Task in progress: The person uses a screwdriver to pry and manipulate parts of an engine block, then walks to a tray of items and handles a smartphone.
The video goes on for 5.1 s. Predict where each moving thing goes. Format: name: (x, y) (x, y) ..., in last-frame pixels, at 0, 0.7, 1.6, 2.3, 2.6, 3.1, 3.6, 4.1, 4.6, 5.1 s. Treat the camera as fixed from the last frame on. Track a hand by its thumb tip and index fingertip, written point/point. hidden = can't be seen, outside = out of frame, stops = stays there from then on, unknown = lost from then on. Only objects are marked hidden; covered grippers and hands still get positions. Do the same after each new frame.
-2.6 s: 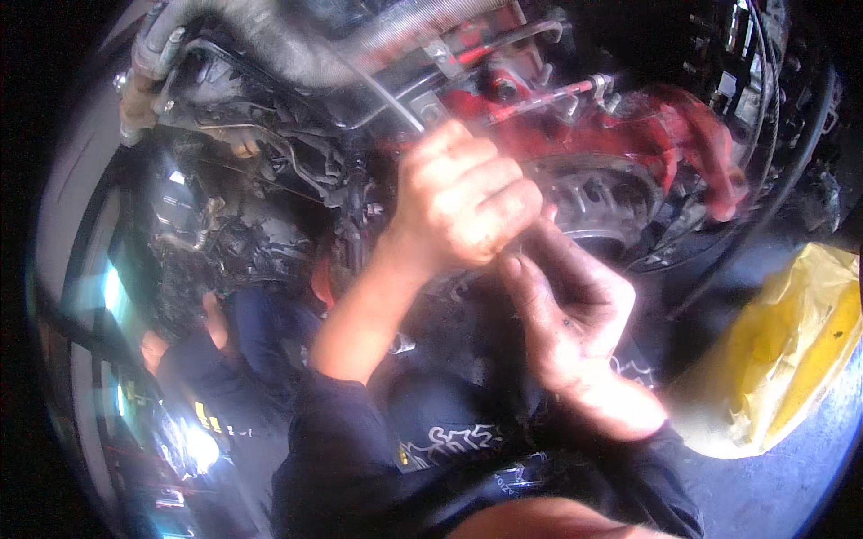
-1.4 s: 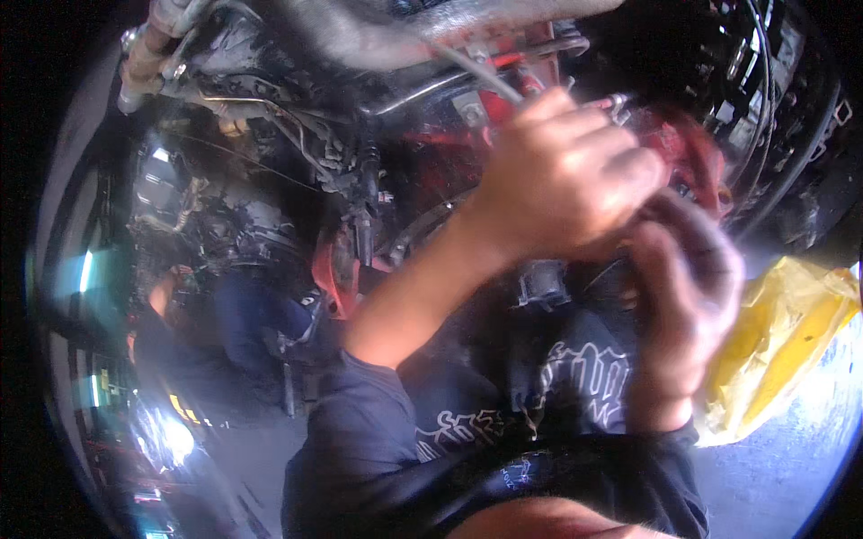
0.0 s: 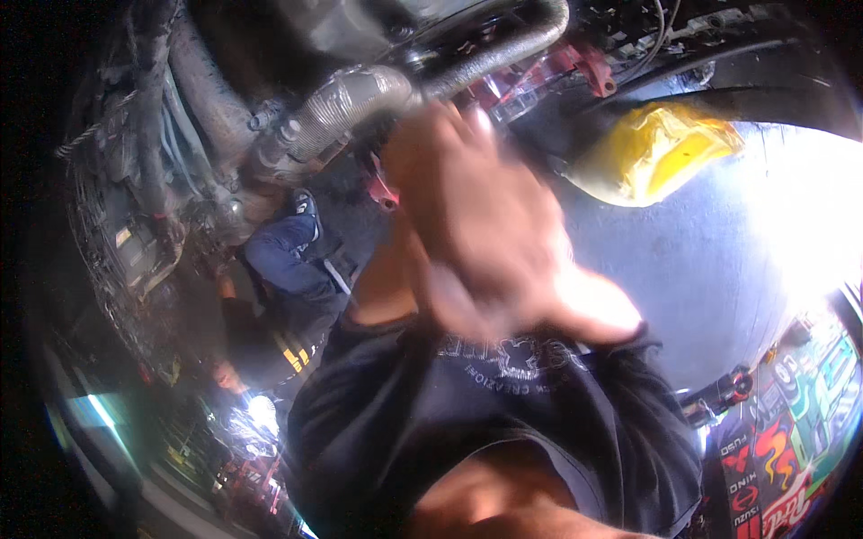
long metal screwdriver: (423, 102) (446, 107) (426, 106) (420, 130) (437, 116) (445, 105) (404, 125) (400, 127) (452, 125) (463, 87)
left hand: (496, 128)/(469, 155) (489, 176)/(442, 185) (435, 158)/(395, 159) (456, 224)/(443, 220) (448, 189)/(436, 189) (452, 195)/(435, 197) (400, 223)/(390, 230) (381, 223)/(388, 227) (363, 206)/(386, 200) (411, 200)/(412, 206)
right hand: (413, 299)/(457, 276) (458, 135)/(454, 173) (382, 262)/(407, 257) (395, 259)/(415, 257) (395, 264)/(416, 258) (405, 248)/(424, 244) (357, 268)/(372, 264) (397, 222)/(401, 224) (457, 175)/(450, 192) (422, 114)/(422, 130)

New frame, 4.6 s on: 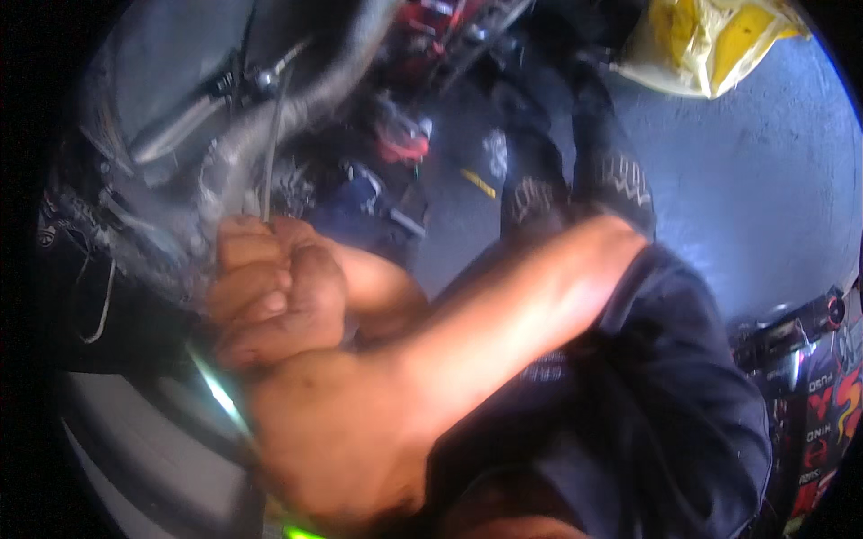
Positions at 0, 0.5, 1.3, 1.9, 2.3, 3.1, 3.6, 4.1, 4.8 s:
long metal screwdriver: (267, 195) (277, 122) (254, 186) (570, 271) (618, 201) (580, 131) (552, 74) (666, 143) hidden
small dark round engine part: hidden hidden hidden hidden (595, 261) (536, 272) (527, 275) (486, 249) (463, 282)
left hand: (228, 341)/(263, 300) (249, 323)/(279, 299) (255, 311)/(269, 303) (596, 256)/(580, 254) (601, 262)/(573, 252) (533, 269)/(529, 264) (526, 269)/(525, 266) (487, 244)/(482, 238) (466, 273)/(464, 270)
right hand: (250, 299)/(265, 306) (251, 194)/(260, 210) (250, 407)/(249, 383) (588, 357)/(588, 343) (620, 211)/(631, 204) (604, 177)/(609, 174) (589, 118)/(593, 105) (668, 158)/(671, 170) (707, 143)/(708, 142)

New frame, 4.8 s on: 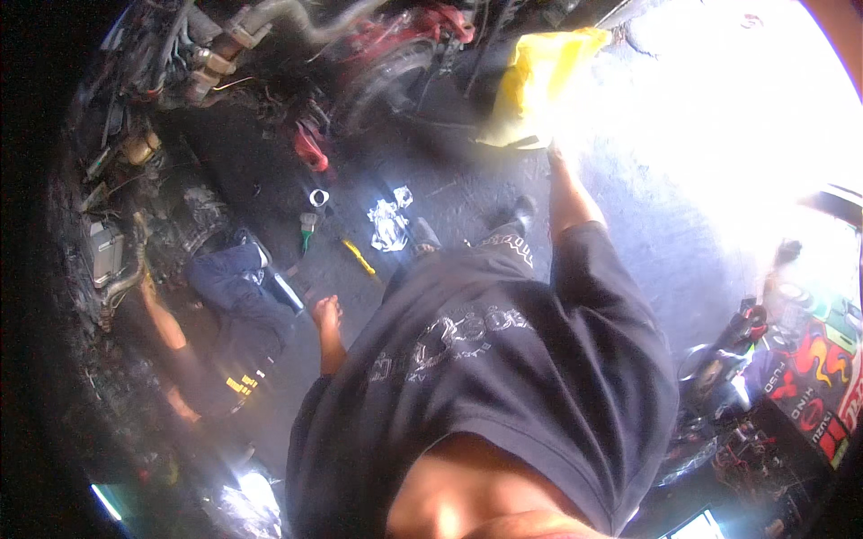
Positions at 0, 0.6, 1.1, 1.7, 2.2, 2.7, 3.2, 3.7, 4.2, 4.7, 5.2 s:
small dark round engine part: (332, 307) hidden hidden (673, 26) hidden hidden hidden hidden hidden hidden hidden
left hand: (336, 294)/(334, 296) (574, 121)/(593, 117) (630, 114)/(618, 101) (682, 35)/(665, 17) (668, 34)/(659, 37) outside outside outside unknown
right hand: (548, 132)/(553, 142) (629, 290)/(629, 298) (716, 163)/(731, 154) (686, 191)/(682, 200) (745, 85)/(745, 88) (717, 45)/(717, 51) outside outside unknown

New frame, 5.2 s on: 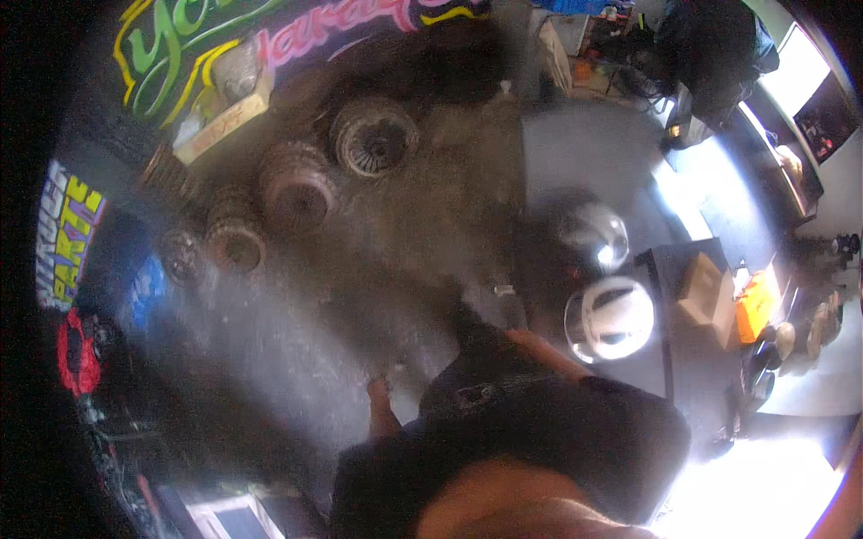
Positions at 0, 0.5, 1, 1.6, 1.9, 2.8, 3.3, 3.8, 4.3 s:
small dark round engine part: (394, 376) hidden hidden hidden (508, 19) outside outside outside outside
left hand: (390, 373)/(385, 374) (370, 255)/(370, 261) (389, 93)/(389, 98) (483, 43)/(484, 49) (503, 18)/(504, 22) (509, 8)/(509, 11) outside outside outside
right hand: (507, 333)/(507, 325) (425, 134)/(428, 130) (515, 89)/(531, 88) (542, 43)/(558, 47) (547, 25)/(558, 29) (556, 12)/(558, 13) (560, 3)/(563, 1) outside outside

